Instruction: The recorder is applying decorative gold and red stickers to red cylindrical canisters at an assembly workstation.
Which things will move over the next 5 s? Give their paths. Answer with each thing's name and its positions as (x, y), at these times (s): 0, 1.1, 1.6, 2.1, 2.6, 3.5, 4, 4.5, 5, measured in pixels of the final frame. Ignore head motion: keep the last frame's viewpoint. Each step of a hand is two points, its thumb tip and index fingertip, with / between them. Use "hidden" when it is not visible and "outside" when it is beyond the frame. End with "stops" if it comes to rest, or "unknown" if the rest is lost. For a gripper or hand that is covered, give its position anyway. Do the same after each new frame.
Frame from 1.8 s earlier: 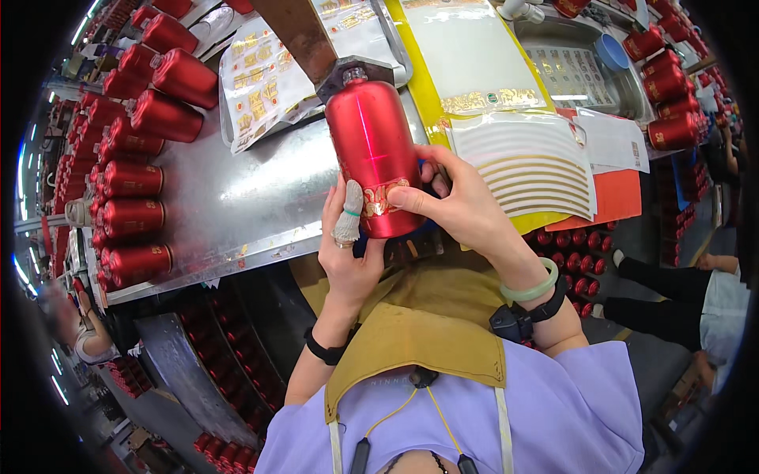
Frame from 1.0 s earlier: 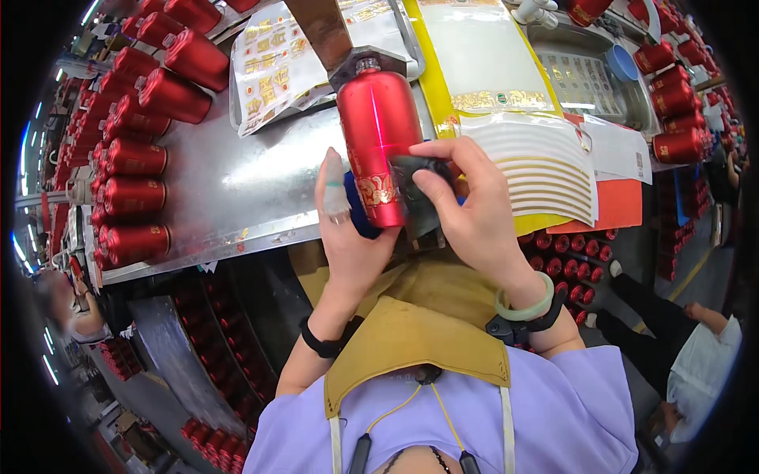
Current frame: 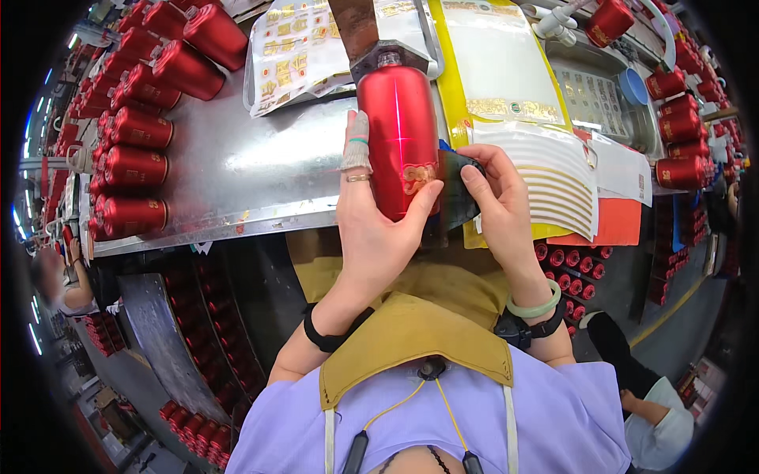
dark green squeegee card: (459, 187) (433, 188) (495, 142) (486, 133) (394, 200) (441, 68) (403, 215) (485, 175) (466, 191)
left hand: (430, 188)/(365, 126) (371, 166)/(373, 132) (406, 207)/(415, 162) (409, 206)/(409, 165) (403, 205)/(366, 158) (413, 202)/(359, 145) (398, 205)/(358, 147) (414, 214)/(416, 196) (400, 207)/(382, 184)
right hand: (464, 170)/(458, 154) (433, 168)/(436, 155) (503, 133)/(503, 98) (499, 134)/(499, 105) (419, 199)/(408, 177) (449, 70)/(443, 64) (426, 234)/(411, 236) (492, 163)/(507, 138) (468, 181)/(475, 168)

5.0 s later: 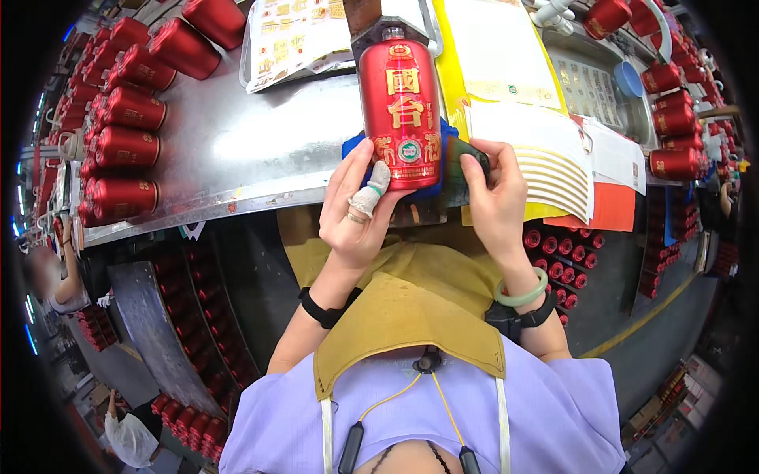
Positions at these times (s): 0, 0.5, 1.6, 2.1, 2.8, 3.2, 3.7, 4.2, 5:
dark green squeegee card: (465, 168) (479, 156) (476, 165) (472, 163) (468, 164) (467, 163) (460, 189) (452, 192) (471, 181)
left hand: (398, 181)/(381, 156) (388, 154)/(368, 109) (381, 159)/(372, 119) (376, 155)/(374, 119) (375, 157)/(373, 115) (374, 156)/(372, 116) (388, 150)/(380, 115) (417, 165)/(371, 98) (429, 165)/(367, 98)
right hand: (467, 158)/(474, 145) (437, 155)/(453, 142) (439, 168)/(443, 143) (428, 176)/(440, 137) (429, 177)/(438, 134) (426, 179)/(437, 135) (454, 178)/(454, 154) (446, 185)/(454, 168) (473, 169)/(476, 149)

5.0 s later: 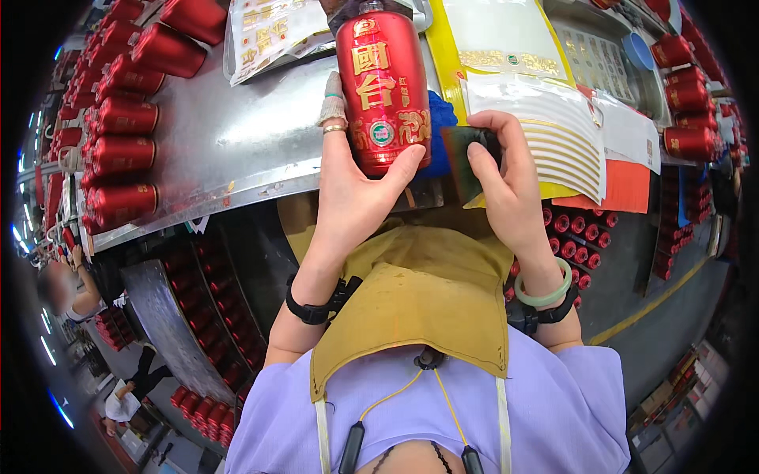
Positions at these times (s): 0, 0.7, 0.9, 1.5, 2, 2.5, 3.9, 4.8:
red bottle with gold decals: (382, 91) (388, 92) (386, 91) (389, 94) (389, 90) (415, 76) (392, 91) (388, 89)
dark green squeegee card: (468, 160) (465, 143) (488, 126) (480, 133) (452, 152) (478, 133) (458, 154) (453, 141)
left hand: (419, 145)/(348, 78) (402, 173)/(343, 98) (401, 160)/(342, 91) (368, 139)/(348, 92) (381, 171)/(363, 109) (408, 149)/(391, 93) (383, 166)/(351, 96) (355, 150)/(348, 101)
right hand: (470, 147)/(472, 125) (470, 149)/(472, 132) (491, 132)/(506, 106) (489, 131)/(491, 102) (409, 179)/(428, 101) (439, 155)/(455, 94) (412, 181)/(440, 105) (396, 158)/(434, 91)

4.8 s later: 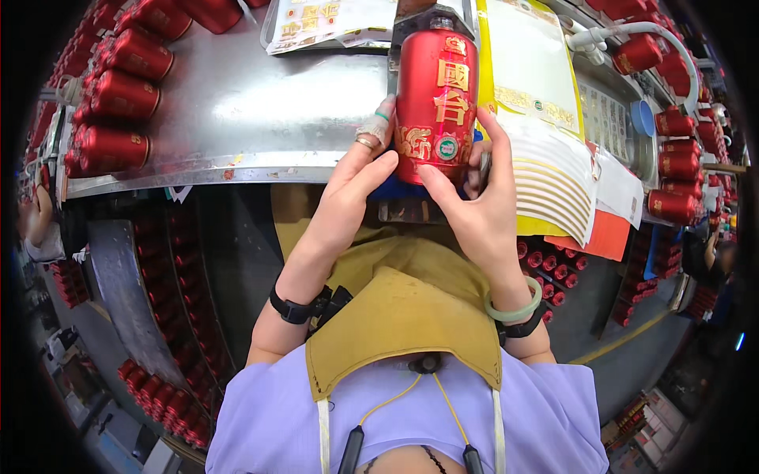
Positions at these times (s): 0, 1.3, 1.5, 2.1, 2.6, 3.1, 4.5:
dark green squeegee card: (483, 168) (496, 172) (497, 173) (505, 171) (499, 161) (461, 125) (415, 215)
left hand: (393, 154)/(389, 104) (427, 160)/(393, 104) (429, 162)/(394, 104) (407, 178)/(404, 134) (415, 181)/(408, 142) (417, 174)/(417, 121) (408, 174)/(386, 110)
right hand: (428, 171)/(474, 117) (471, 149)/(475, 119) (471, 152)/(473, 120) (512, 153)/(516, 126) (508, 153)/(513, 134) (482, 152)/(480, 131) (455, 202)/(444, 190)

